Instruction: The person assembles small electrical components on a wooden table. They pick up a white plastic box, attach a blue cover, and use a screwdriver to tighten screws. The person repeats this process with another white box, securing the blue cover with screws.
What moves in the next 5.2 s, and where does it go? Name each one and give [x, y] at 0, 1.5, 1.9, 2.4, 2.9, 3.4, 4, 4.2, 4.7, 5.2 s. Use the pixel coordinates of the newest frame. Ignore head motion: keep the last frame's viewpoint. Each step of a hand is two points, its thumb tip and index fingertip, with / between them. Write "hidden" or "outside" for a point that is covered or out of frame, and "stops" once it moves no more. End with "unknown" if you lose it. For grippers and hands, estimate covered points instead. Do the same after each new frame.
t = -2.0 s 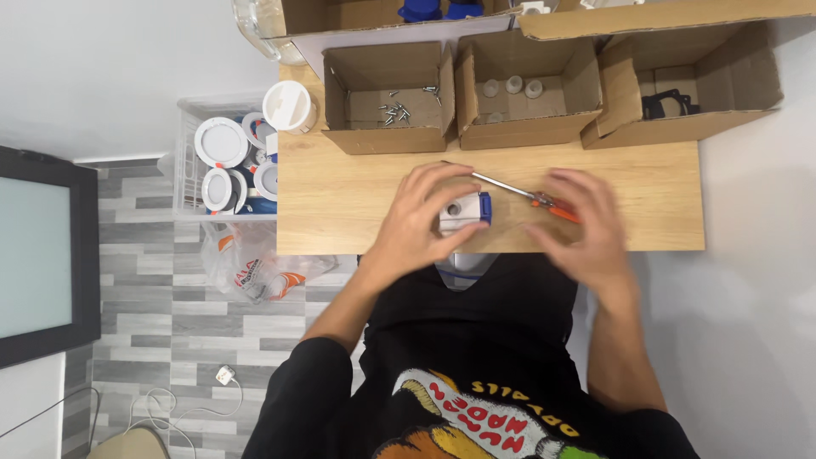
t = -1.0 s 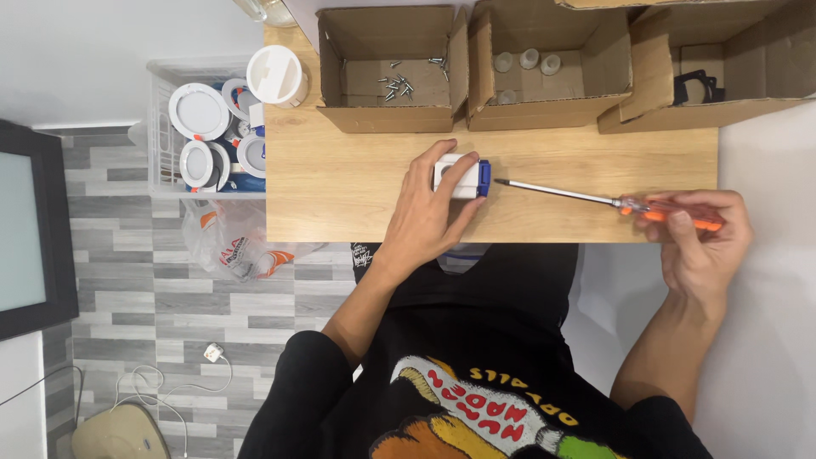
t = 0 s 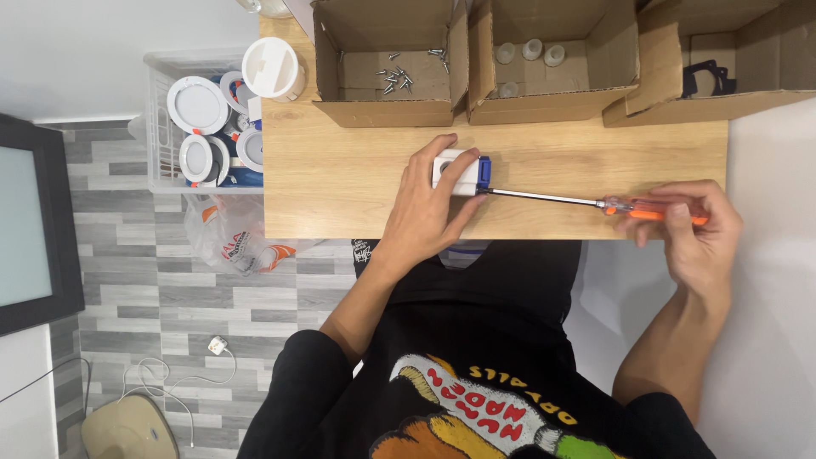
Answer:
right hand: [673, 200]/[657, 198] [644, 214]/[661, 196] [664, 185]/[631, 206] [639, 224]/[671, 185] [645, 212]/[653, 195] [668, 199]/[639, 193] [636, 227]/[672, 195] [661, 200]/[633, 198] [649, 223]/[658, 219] [651, 207]/[625, 219]

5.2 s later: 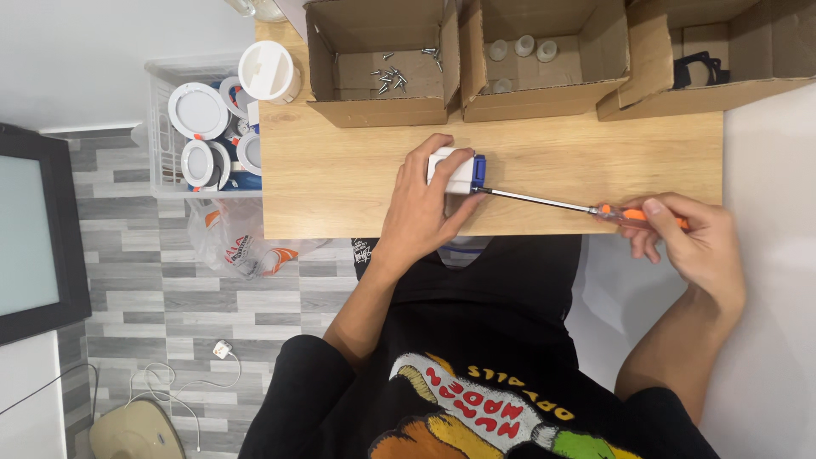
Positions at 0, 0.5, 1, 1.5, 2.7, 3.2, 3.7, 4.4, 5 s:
white plastic box with blue cover: [456, 171] [456, 171] [455, 174] [469, 186] [453, 192] [459, 173] [471, 178] stops
orange-handled screwdriver: [592, 210] [595, 203] [594, 203] [606, 201] [622, 198] [643, 200] [622, 197] [615, 193] [609, 192]
small metal screw: [481, 189] [480, 189] [482, 185] hidden hidden [421, 71] stops
left hand: [485, 195]/[469, 151] [483, 195]/[468, 152] [480, 195]/[467, 153] [499, 196]/[501, 177] [452, 130]/[443, 103] [471, 198]/[472, 148] [497, 206]/[491, 163] stops
right hand: [647, 200]/[622, 213] [629, 232]/[670, 183] [633, 228]/[650, 232] [648, 234]/[673, 237] [673, 235]/[699, 222] [725, 220]/[732, 209] [706, 203]/[710, 199] [694, 192]/[697, 193] [677, 182]/[680, 198]

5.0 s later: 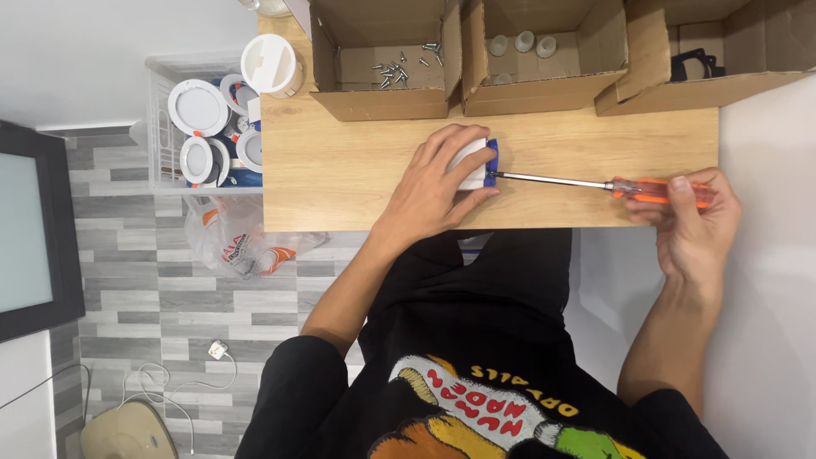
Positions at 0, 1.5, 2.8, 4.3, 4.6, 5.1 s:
right hand: [674, 174]/[677, 190] [651, 180]/[643, 176] [654, 189]/[664, 179] [652, 199]/[665, 185] [646, 206]/[666, 196] [662, 186]/[647, 203]

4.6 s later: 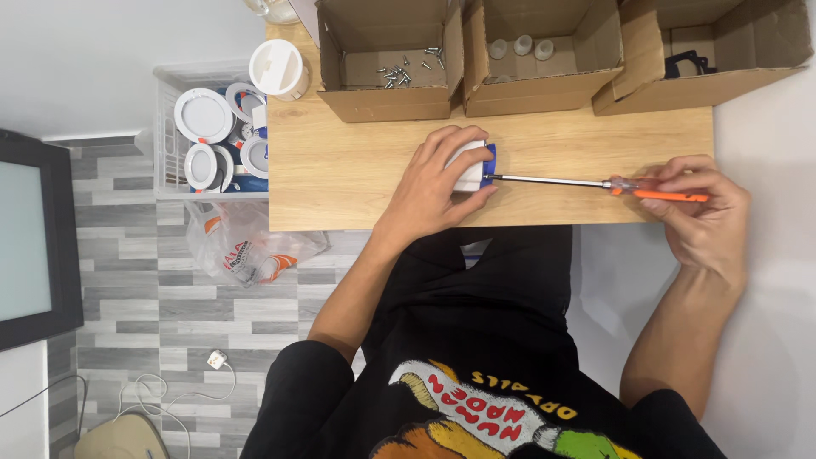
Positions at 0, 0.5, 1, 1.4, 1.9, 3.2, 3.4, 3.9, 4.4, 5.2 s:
orange-handled screwdriver: [603, 184] [600, 190] [603, 181] [603, 187] [603, 182] [620, 178] [620, 179] [626, 163] [631, 173] [613, 189]
small metal screw: [490, 177] [489, 177] [490, 177] [490, 177] [490, 177] [457, 122] hidden hidden hidden hidden
left hand: [494, 187]/[490, 159] [493, 187]/[489, 159] [493, 187]/[489, 158] [493, 187]/[489, 157] [494, 187]/[490, 159] [453, 133]/[452, 137] [423, 56]/[422, 21] [495, 195]/[483, 130] [492, 189]/[492, 140] [495, 186]/[498, 164]
right hand: [644, 202]/[663, 192] [659, 182]/[645, 199] [642, 204]/[672, 185] [659, 184]/[652, 183] [664, 194]/[658, 160] [685, 179]/[689, 175] [685, 181]/[690, 178] [697, 178]/[697, 170] [706, 183]/[707, 180] [682, 192]/[681, 189]

